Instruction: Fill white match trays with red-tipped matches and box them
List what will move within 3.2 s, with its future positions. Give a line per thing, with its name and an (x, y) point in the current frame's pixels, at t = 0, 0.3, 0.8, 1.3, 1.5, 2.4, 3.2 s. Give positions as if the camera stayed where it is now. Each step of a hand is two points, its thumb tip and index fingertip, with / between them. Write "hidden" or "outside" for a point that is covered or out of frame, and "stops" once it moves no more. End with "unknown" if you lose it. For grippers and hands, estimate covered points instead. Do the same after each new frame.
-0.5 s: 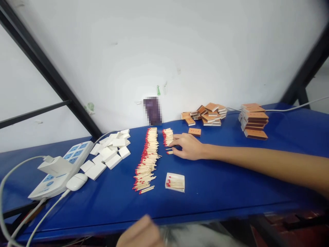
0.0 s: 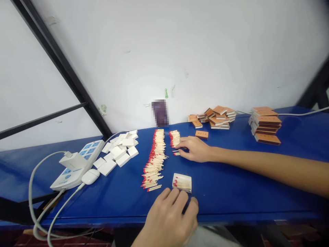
left hand: (191, 207)/(194, 202) (190, 206)/(194, 201) (184, 206)/(189, 197) (188, 209)/(191, 199) stops

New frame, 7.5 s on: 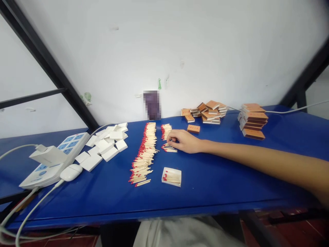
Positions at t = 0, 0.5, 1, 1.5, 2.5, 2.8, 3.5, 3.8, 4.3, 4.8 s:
right hand: (171, 142)/(169, 144) (169, 142)/(170, 144) (170, 142)/(167, 143) (169, 148)/(168, 151) (170, 147)/(166, 148) (171, 150)/(164, 149) (171, 149)/(165, 150) (172, 151)/(164, 152) (171, 145)/(165, 144) (171, 146)/(165, 145)

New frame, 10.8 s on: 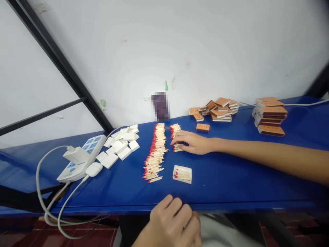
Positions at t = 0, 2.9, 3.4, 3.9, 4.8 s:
right hand: (179, 147)/(172, 147) (177, 146)/(172, 146) (177, 145)/(172, 146) (177, 143)/(172, 145) (180, 154)/(176, 144)

